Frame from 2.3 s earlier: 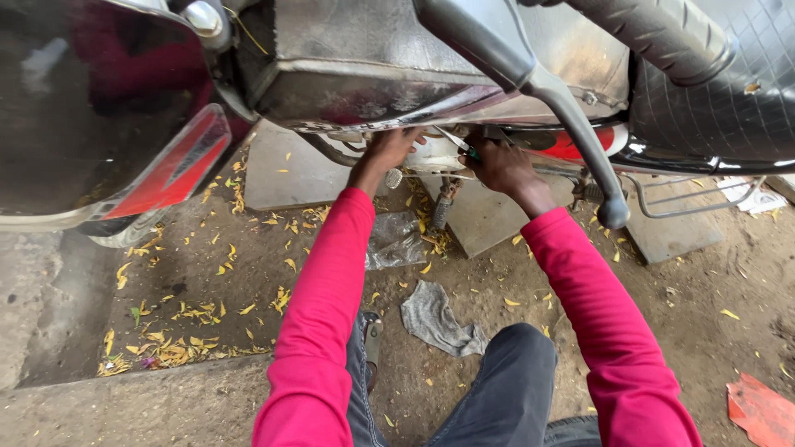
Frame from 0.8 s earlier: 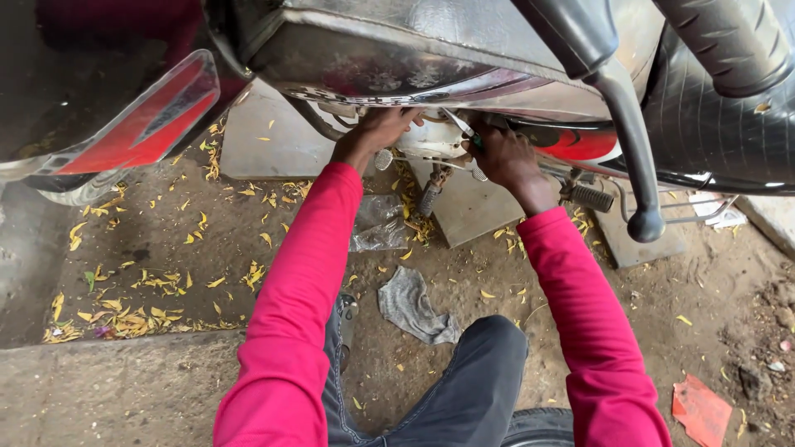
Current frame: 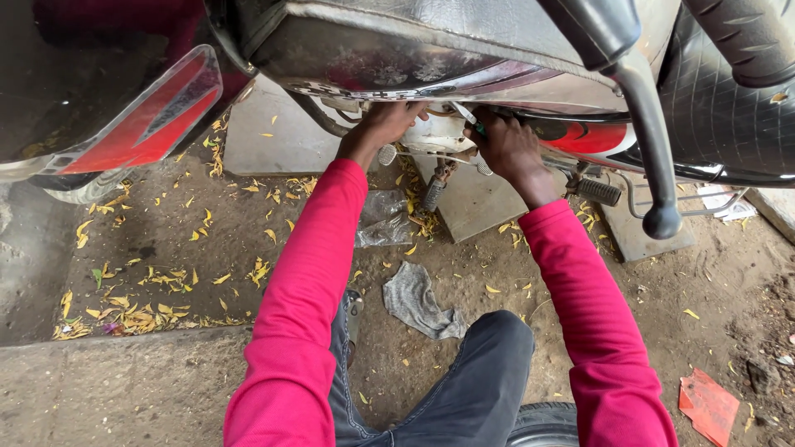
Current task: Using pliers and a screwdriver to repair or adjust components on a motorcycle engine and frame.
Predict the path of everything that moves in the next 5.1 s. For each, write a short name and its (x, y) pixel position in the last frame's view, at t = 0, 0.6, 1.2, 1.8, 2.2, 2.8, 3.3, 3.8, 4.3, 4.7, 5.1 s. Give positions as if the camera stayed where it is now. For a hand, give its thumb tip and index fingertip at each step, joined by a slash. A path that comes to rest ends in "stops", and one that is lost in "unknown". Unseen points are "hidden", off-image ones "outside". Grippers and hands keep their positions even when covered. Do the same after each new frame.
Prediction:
green-handled needle-nose pliers: (477, 127) (477, 125) (479, 124) (476, 127) (478, 125) (473, 125) (429, 149) (423, 143) (422, 140) stops
left hand: (423, 102)/(424, 98) (426, 101)/(416, 105) (427, 96)/(423, 87) (426, 94)/(421, 86) (427, 99)/(423, 89) (424, 97)/(421, 93) (425, 90)/(420, 80) (424, 90)/(421, 78) (424, 89)/(417, 77) stops
right hand: (466, 130)/(474, 110) (467, 127)/(477, 108) (468, 127)/(476, 107) (464, 134)/(475, 113) (465, 130)/(477, 110) (462, 129)/(472, 113) (426, 147)/(409, 149) (424, 138)/(408, 138) (420, 132)/(407, 132) stops

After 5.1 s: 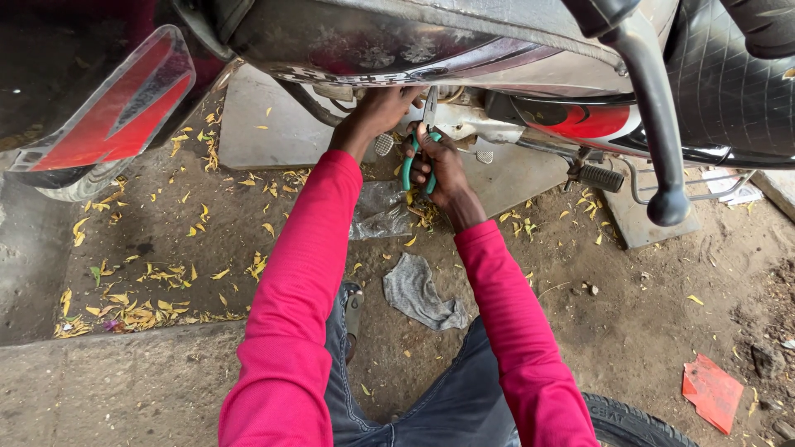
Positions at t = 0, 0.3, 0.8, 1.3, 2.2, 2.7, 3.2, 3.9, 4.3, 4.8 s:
green-handled needle-nose pliers: (425, 135) (421, 136) (420, 133) (419, 132) (422, 134) (414, 178) (421, 255) (435, 270) stops
left hand: (421, 88)/(414, 70) (421, 82)/(416, 73) (422, 80)/(416, 68) (419, 83)/(412, 72) (423, 84)/(417, 88) (423, 91)/(420, 88) (427, 151)/(417, 138) (456, 119)/(458, 107) (462, 120)/(467, 107) (471, 138)/(479, 116)
right hand: (421, 127)/(410, 132) (418, 132)/(405, 129) (415, 127)/(404, 126) (417, 124)/(404, 125) (419, 122)/(409, 133) (410, 174)/(398, 170) (420, 248)/(409, 245) (434, 264)/(426, 259) (431, 261)/(422, 258) (426, 263)/(418, 260)

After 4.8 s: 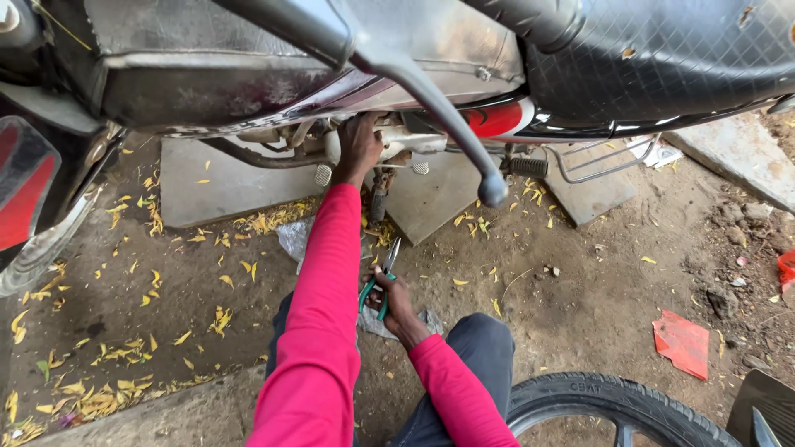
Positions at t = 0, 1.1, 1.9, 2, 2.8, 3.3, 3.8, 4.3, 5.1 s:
green-handled needle-nose pliers: (385, 273) (387, 279) (388, 279) (389, 281) (491, 154) (495, 113) (501, 130) (425, 191) (390, 234)
thin yellowish fuel hose: hidden hidden hidden hidden hidden (323, 130) (338, 142) (344, 148) hidden
left hand: (381, 132)/(381, 110) (366, 101)/(345, 100) (395, 116)/(371, 101) (383, 113)/(378, 111) (370, 137)/(372, 118) (354, 156)/(360, 155) (350, 170)/(362, 161) (375, 167)/(384, 163) (366, 174)/(369, 177)
right hand: (378, 267)/(370, 266) (376, 279)/(375, 276) (378, 284)/(374, 273) (378, 281)/(373, 278) (478, 153)/(474, 149) (480, 101)/(476, 102) (490, 122)/(486, 122) (411, 191)/(409, 184) (381, 232)/(381, 224)

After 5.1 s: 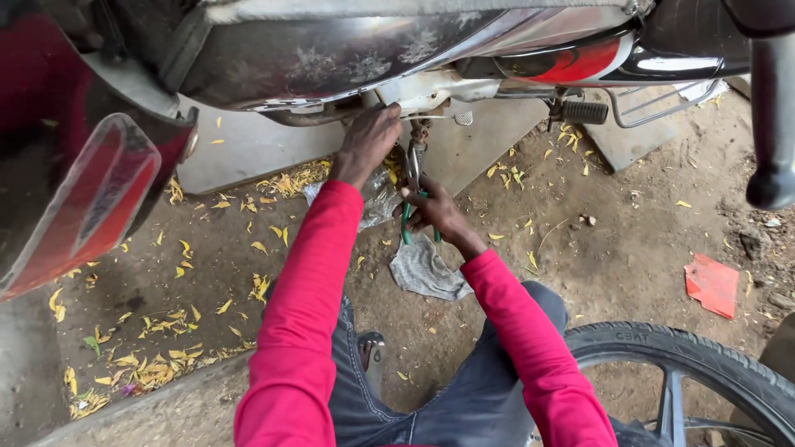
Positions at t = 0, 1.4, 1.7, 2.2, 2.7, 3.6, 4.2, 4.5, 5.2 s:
green-handled needle-nose pliers: (415, 191) (414, 168) (415, 171) (412, 169) (420, 157) (422, 157) (406, 156) (409, 153) (414, 149)
thin yellowish fuel hose: hidden (397, 86) (397, 88) (392, 90) (396, 86) (412, 76) (393, 76) (395, 76) (404, 75)
left hand: (385, 123)/(389, 127) (412, 120)/(410, 112) (411, 124)/(415, 121) (411, 122)/(411, 117) (417, 121)/(414, 119) (418, 111)/(417, 114) (408, 112)/(405, 114) (412, 109)/(406, 116) (420, 104)/(415, 109)
right hand: (406, 190)/(404, 180) (405, 164)/(401, 156) (408, 166)/(406, 150) (408, 161)/(404, 150) (411, 160)/(418, 157) (415, 152)/(412, 141) (398, 152)/(394, 141) (402, 150)/(402, 139) (405, 146)/(402, 137)

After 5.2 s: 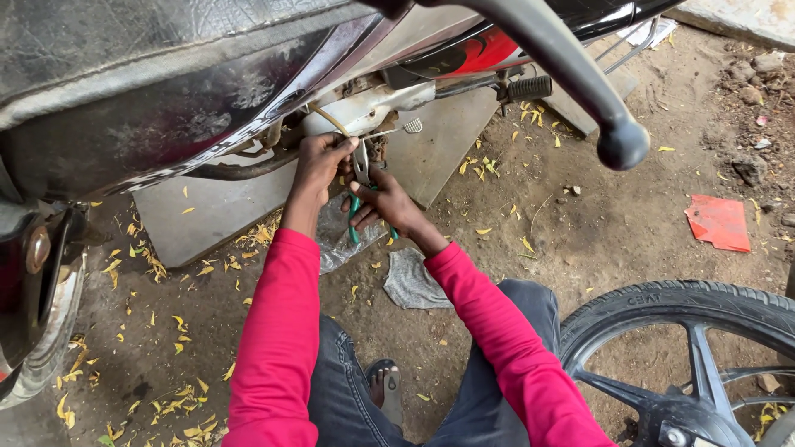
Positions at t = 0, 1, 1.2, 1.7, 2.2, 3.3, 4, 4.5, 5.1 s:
thin yellowish fuel hose: (333, 122) (333, 126) (325, 127) (323, 126) (323, 131) (331, 140) (329, 139) (325, 135) (323, 130)
left hand: (356, 142)/(353, 147) (356, 135)/(355, 134) (349, 136)/(349, 134) (341, 132)/(349, 134) (341, 137)/(349, 142) (354, 152)/(355, 154) (353, 157)/(355, 162) (351, 148)/(343, 153) (344, 145)/(346, 150)
right hand: (352, 184)/(349, 176) (375, 184)/(355, 200) (369, 186)/(360, 184) (367, 181)/(368, 172) (365, 197)/(369, 180) (368, 187)/(376, 176) (363, 183)/(362, 178) (360, 175)/(376, 165) (357, 175)/(363, 167)

